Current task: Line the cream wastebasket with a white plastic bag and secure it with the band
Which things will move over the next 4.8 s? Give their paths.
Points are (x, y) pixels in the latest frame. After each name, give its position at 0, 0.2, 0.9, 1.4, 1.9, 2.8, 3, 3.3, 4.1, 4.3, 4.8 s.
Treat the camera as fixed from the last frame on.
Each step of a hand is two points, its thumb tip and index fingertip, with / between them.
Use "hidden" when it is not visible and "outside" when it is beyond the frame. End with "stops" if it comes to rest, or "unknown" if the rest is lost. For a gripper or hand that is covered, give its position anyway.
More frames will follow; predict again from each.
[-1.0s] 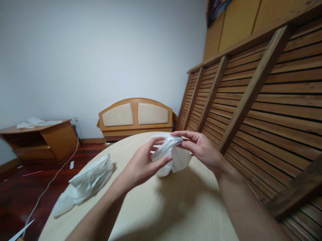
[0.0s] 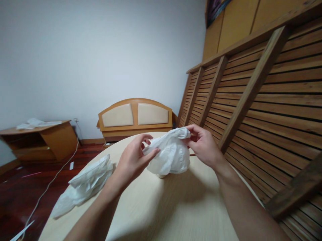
white plastic bag with contents: (170, 153) (169, 154) (165, 152) (158, 147) (159, 141) (187, 131) (192, 134) (189, 139) (180, 156) (179, 155) (181, 150)
cream wastebasket: (162, 175) (162, 175) (162, 175) (162, 175) (162, 175) (163, 162) (163, 160) (163, 160) (167, 164) (168, 164) (167, 162)
left hand: (158, 149)/(153, 141) (156, 147)/(151, 147) (162, 149)/(161, 147) (153, 143)/(148, 141) (155, 139)/(150, 135) (162, 151)/(161, 141) (164, 153)/(165, 151) (166, 158)/(165, 158) (169, 168)/(169, 166) (169, 167)/(168, 166) (166, 162)/(165, 157)
right hand: (178, 138)/(179, 134) (177, 136)/(180, 131) (171, 141)/(178, 132) (171, 153)/(165, 150) (158, 169)/(159, 153) (206, 120)/(207, 120) (214, 123)/(214, 123) (211, 131)/(214, 128) (175, 170)/(171, 138) (178, 164)/(175, 137) unknown

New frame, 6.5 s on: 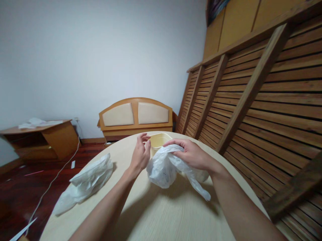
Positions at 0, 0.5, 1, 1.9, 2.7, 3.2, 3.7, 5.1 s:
white plastic bag with contents: (169, 166) (165, 179) (158, 174) (168, 209) (171, 205) (172, 199) (169, 209) (165, 187)
left hand: (150, 141)/(148, 135) (156, 190)/(149, 155) (143, 191)/(146, 168) (149, 175)/(152, 171) (157, 193)/(155, 169) (152, 183)/(153, 173) (158, 196)/(157, 173) (155, 199)/(149, 178)
right hand: (172, 152)/(163, 147) (161, 161)/(153, 153) (168, 179)/(157, 164) (158, 185)/(155, 170) (168, 164)/(170, 164) (164, 171)/(164, 164) (158, 184)/(155, 185) (195, 187)/(182, 178)

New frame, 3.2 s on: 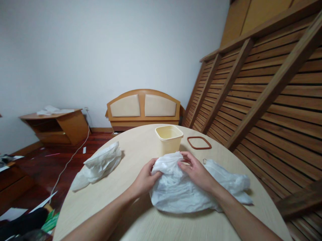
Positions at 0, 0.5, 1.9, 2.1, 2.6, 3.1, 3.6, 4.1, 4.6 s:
white plastic bag with contents: (185, 189) (184, 199) (176, 177) (174, 175) (175, 176) (172, 174) (171, 174) (173, 178) (173, 179)
left hand: (164, 172)/(165, 162) (171, 186)/(170, 163) (167, 188)/(160, 168) (161, 189)/(160, 166) (164, 194)/(167, 173) (165, 191)/(163, 180) (161, 190)/(160, 180) (170, 200)/(169, 185) (173, 191)/(171, 167)
right hand: (177, 162)/(176, 155) (172, 173)/(168, 174) (209, 181)/(193, 171) (207, 167)/(195, 164) (185, 196)/(177, 159) (193, 175)/(181, 166) (213, 171)/(200, 164) (177, 198)/(171, 161) (172, 194)/(169, 175)

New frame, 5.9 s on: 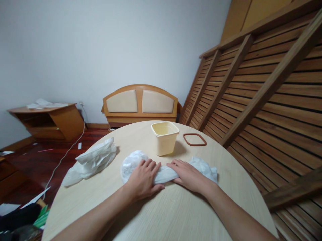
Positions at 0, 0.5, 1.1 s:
left hand: (165, 187)/(161, 165) (153, 172)/(156, 171) (159, 180)/(163, 179)
right hand: (173, 179)/(166, 168) (186, 179)/(182, 177) (186, 173)/(180, 174)

